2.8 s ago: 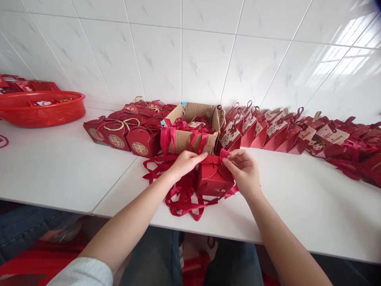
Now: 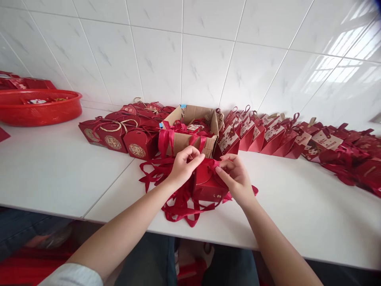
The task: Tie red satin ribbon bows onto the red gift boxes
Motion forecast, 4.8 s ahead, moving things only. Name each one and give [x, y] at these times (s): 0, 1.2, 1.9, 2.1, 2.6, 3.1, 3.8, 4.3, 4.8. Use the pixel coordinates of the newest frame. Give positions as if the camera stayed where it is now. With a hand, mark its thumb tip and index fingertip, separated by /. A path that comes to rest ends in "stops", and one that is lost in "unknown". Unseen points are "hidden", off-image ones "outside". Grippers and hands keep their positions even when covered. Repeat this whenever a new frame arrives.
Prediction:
red gift box with gold lettering: [210, 183] [211, 186] [211, 188] [210, 195] stops
red satin ribbon: [213, 164] [214, 166] [217, 168] [217, 175] [216, 176] stops
left hand: [205, 157]/[200, 161] [212, 164]/[212, 166] [214, 167]/[212, 166] [214, 173]/[213, 173] [210, 174]/[208, 174] [207, 176]/[206, 175] [205, 175]/[203, 175] stops
right hand: [218, 167]/[221, 161] [215, 168]/[212, 172] [221, 162]/[213, 170] [223, 161]/[219, 168] [222, 176]/[214, 163] [218, 175]/[211, 165] [223, 175]/[220, 170] [221, 173]/[216, 168] [232, 171]/[229, 168]

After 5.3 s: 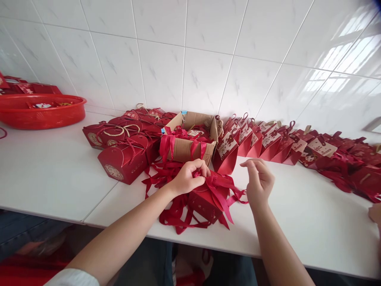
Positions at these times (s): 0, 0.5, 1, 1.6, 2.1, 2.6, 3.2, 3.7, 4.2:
left hand: [205, 179]/[202, 179] [207, 177]/[206, 177] [201, 176]/[200, 178] [209, 175]/[201, 180] [214, 182]/[198, 182] [214, 173]/[194, 175] [216, 177]/[194, 174] [215, 176]/[194, 174] [216, 180]/[194, 176]
right hand: [248, 163]/[240, 168] [223, 175]/[213, 173] [223, 179]/[208, 191] [217, 178]/[214, 169] [222, 172]/[221, 169] [219, 174]/[219, 170] [227, 165]/[232, 167] stops

